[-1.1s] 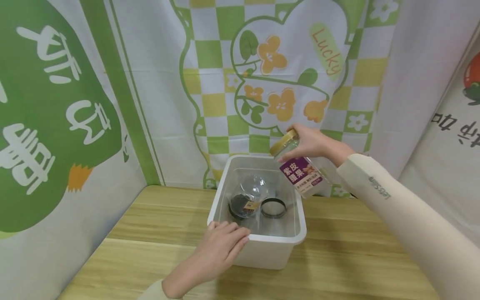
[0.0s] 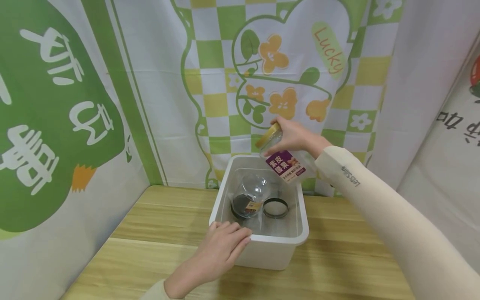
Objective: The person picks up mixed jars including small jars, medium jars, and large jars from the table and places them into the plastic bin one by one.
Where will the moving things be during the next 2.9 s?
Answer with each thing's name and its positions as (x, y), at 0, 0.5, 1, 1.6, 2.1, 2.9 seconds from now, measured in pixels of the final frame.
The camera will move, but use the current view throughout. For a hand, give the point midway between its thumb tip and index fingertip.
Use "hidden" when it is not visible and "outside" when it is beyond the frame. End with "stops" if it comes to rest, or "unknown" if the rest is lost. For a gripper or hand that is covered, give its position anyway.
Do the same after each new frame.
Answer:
clear jar with gold lid and purple label: (283, 159) (271, 158) (270, 160) (269, 163) (266, 178) (266, 178)
right hand: (262, 138) (251, 140) (250, 144) stops

